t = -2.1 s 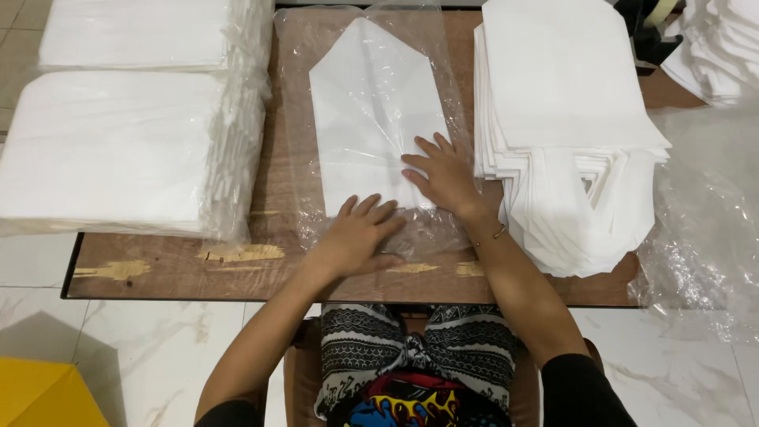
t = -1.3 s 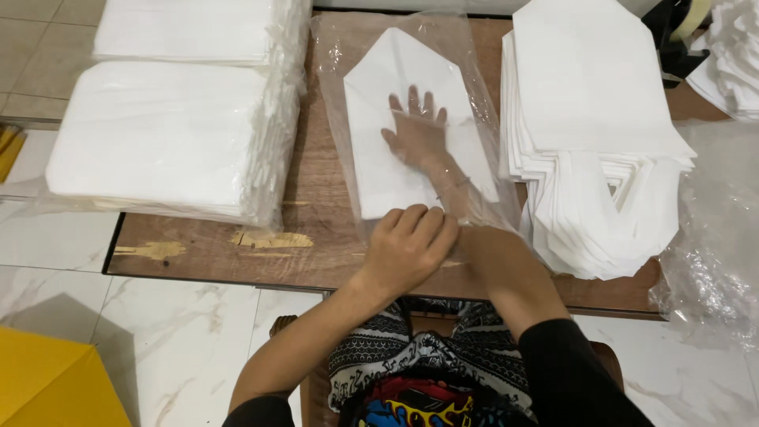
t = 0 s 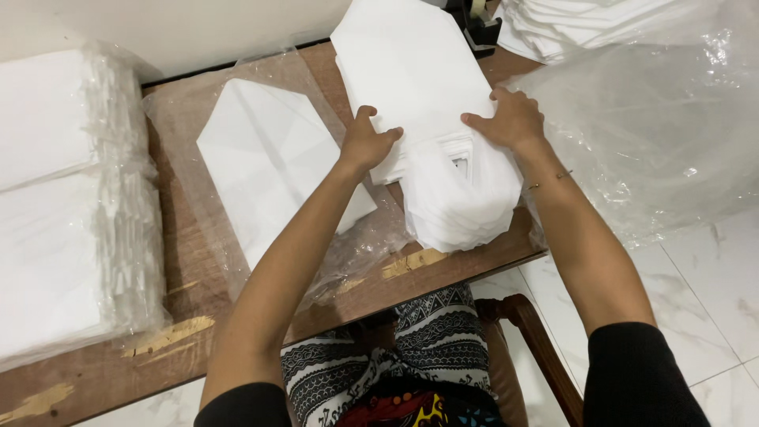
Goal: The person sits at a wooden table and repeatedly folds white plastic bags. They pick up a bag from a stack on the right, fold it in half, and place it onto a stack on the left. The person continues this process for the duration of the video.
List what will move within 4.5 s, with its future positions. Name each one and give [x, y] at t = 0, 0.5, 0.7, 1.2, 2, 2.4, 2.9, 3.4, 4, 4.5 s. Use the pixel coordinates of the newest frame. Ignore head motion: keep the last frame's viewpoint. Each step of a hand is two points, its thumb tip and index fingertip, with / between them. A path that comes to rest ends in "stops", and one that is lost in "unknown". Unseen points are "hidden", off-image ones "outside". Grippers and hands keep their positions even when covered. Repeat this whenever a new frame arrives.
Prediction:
clear plastic sleeve: [273, 172] [273, 172] [273, 172] [273, 172] [261, 185] [272, 167] [268, 166] [268, 181] stops
bunch of white tote bags: [413, 74] [410, 76] [412, 69] [447, 102] [467, 248] [436, 325] [436, 289] [294, 196] [277, 158] [272, 157]
left hand: [399, 130]/[373, 112] [405, 123]/[387, 111] [418, 115]/[396, 93] [449, 160]/[430, 105] [299, 229]/[296, 225] [317, 163]/[315, 170] [294, 231]/[350, 231] [321, 266]/[335, 254] [332, 273]/[335, 265] [332, 276]/[331, 268]
right hand: [467, 115]/[495, 96] [469, 117]/[488, 102] [474, 109]/[490, 99] [560, 109]/[505, 122] [556, 322]/[550, 312] [518, 386]/[503, 352] [502, 367]/[488, 351] [331, 238]/[333, 220] [307, 196]/[303, 197] [324, 211]/[329, 214]

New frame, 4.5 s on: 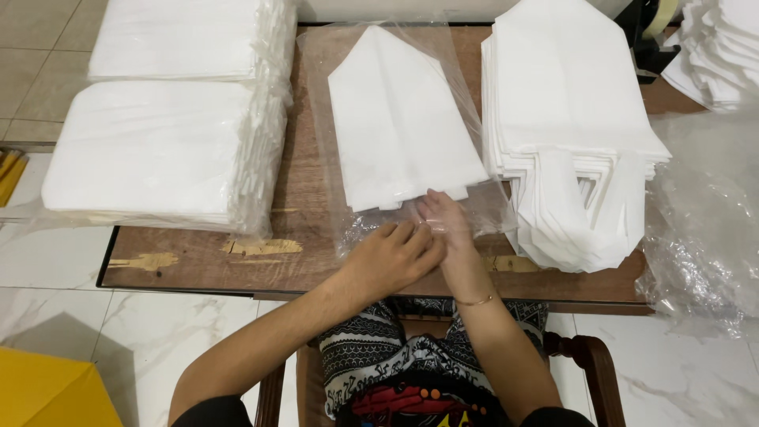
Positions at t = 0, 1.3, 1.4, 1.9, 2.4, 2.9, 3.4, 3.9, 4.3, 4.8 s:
bunch of white tote bags: [401, 121] [420, 115] stops
bunch of white tote bags: [569, 85] [582, 83] [579, 82] [601, 68] [606, 95] [616, 101] [608, 147] [586, 250] [511, 337] [544, 323]
left hand: [430, 249]/[432, 241] [531, 142]/[514, 120] [527, 148]/[513, 123] [537, 119]/[522, 101] [538, 108]/[541, 96] [552, 138]/[555, 138] [530, 241]/[560, 200] [412, 242]/[409, 227] [393, 142]/[418, 133] [391, 193]/[418, 202]
right hand: [428, 188]/[426, 193] [627, 140]/[658, 137] [623, 144]/[656, 138] [689, 100]/[713, 94] [734, 112]/outside [704, 202]/[692, 210] [618, 216]/[602, 207] [638, 362]/[613, 337] outside outside

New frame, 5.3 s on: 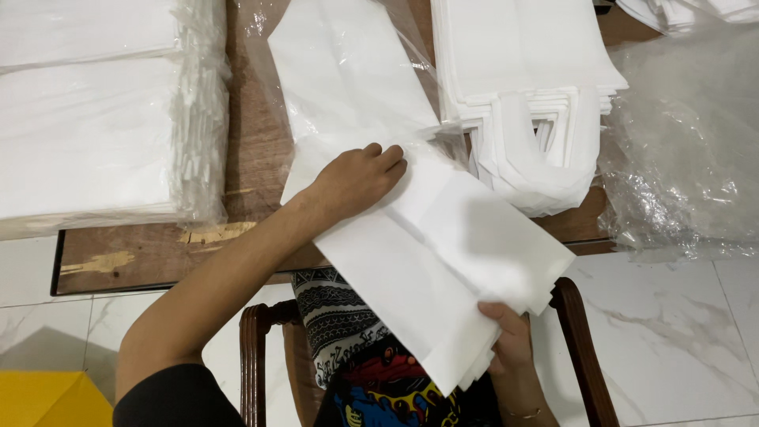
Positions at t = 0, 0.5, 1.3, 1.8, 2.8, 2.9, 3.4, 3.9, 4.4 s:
clear plastic sleeve: [350, 89] [354, 95] [343, 93] [347, 92] [347, 92] [347, 92] [347, 92] [347, 92] [345, 105]
bunch of white tote bags: [421, 243] [415, 210] [351, 82] stops
bunch of white tote bags: [524, 42] [524, 42] [524, 42] [524, 42] [540, 27] [546, 21] [564, 17] [544, 79] [572, 186]
left hand: [367, 169]/[382, 174] [341, 193]/[396, 179] [338, 218]/[389, 186] [377, 234]/[400, 213] [483, 108]/[476, 72] [494, 115]/[491, 63] [469, 45]/[505, 21] [532, 169]/[546, 156] [367, 222]/[393, 188]
right hand: [482, 305]/[463, 295] [450, 280]/[427, 273] [382, 121]/[379, 136] [409, 208]/[407, 186] [622, 48]/[645, 34] [636, 26]/[662, 15] [699, 14]/outside [561, 115]/[537, 113] [598, 277]/[597, 269]

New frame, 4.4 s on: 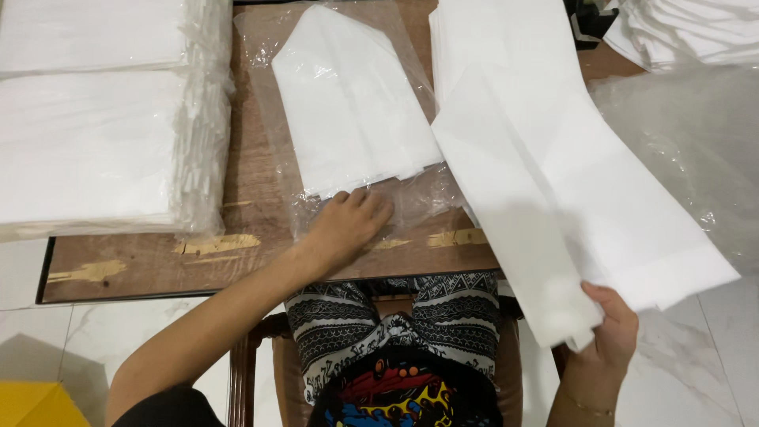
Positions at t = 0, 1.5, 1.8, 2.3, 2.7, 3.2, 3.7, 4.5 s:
bunch of white tote bags: [563, 208] [360, 112] [354, 98] stops
bunch of white tote bags: [504, 42] [504, 42] [504, 42] [504, 42] [504, 42] [521, 55] [548, 47] [527, 115]
left hand: [364, 236]/[391, 203] [379, 208]/[373, 204] [374, 215]/[372, 208] [377, 214]/[375, 202] [445, 180]/[444, 156] [480, 113]/[468, 97] [502, 149]/[498, 93] [508, 197]/[519, 186]
right hand: [586, 296]/[586, 288] [364, 159]/[350, 170] [362, 138]/[364, 149] [374, 161]/[381, 169] [523, 204]/[519, 189] [575, 112]/[595, 106] [622, 67]/[646, 62] [538, 168]/[536, 163]

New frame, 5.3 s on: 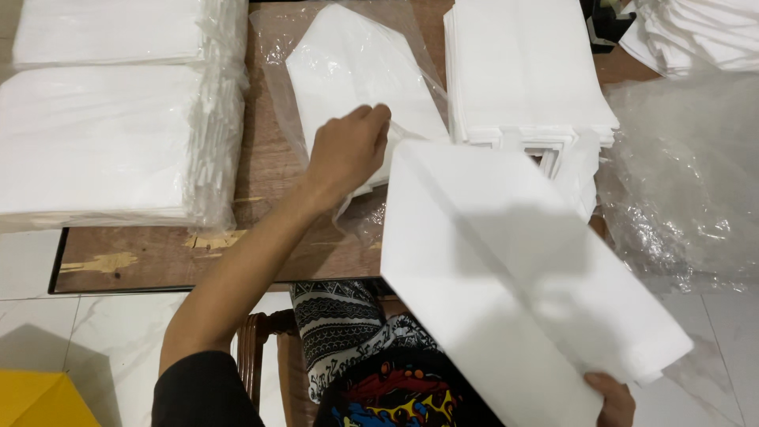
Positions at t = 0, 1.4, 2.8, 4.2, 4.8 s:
bunch of white tote bags: [522, 279] [361, 98] [360, 87] stops
bunch of white tote bags: [524, 65] [524, 65] [524, 65] [548, 55] [578, 53]
left hand: [381, 127]/[377, 132] [401, 207]/[395, 206] [391, 226]/[396, 217] [498, 122]/[487, 99] [509, 76]/[529, 68]
right hand: [583, 413]/[582, 401] [385, 138]/[367, 143] [417, 189]/[425, 177] [614, 98]/[636, 82] [690, 131]/[720, 128]

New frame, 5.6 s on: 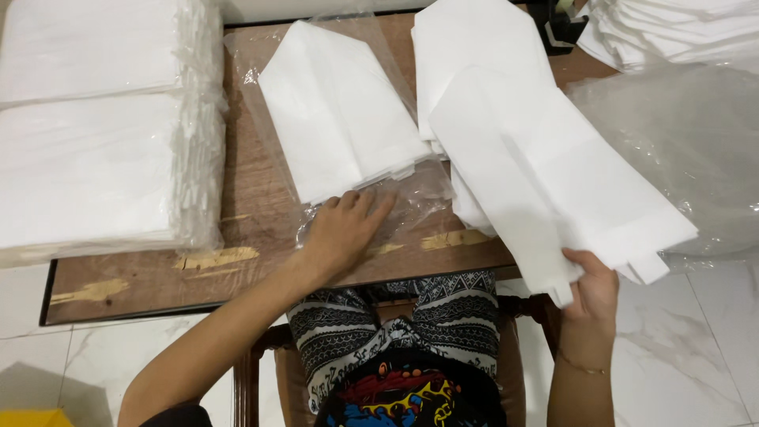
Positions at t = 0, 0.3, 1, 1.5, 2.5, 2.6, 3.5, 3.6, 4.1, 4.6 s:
bunch of white tote bags: [551, 184] [521, 280] [431, 255] [348, 126] [341, 114] [340, 115] [330, 107] stops
bunch of white tote bags: [480, 42] [480, 42] [480, 42] [480, 42] [480, 42] [480, 42] [499, 31] [502, 37] [535, 14] [558, 36]
left hand: [372, 237]/[392, 200] [358, 171]/[369, 170] [378, 195]/[379, 198] [378, 201]/[378, 200] [370, 227]/[371, 220] [372, 229]/[373, 221] [453, 114]/[436, 95] [453, 100]/[435, 88] [461, 88]/[447, 75] [475, 100]/[470, 69]
right hand: [563, 249]/[573, 235] [593, 381]/[587, 368] [469, 329]/[464, 329] [377, 186]/[370, 181] [400, 178]/[387, 181] [406, 177]/[382, 185] [545, 109]/[558, 108] [541, 116]/[561, 113] [563, 87]/[578, 78] [618, 116]/[652, 109]

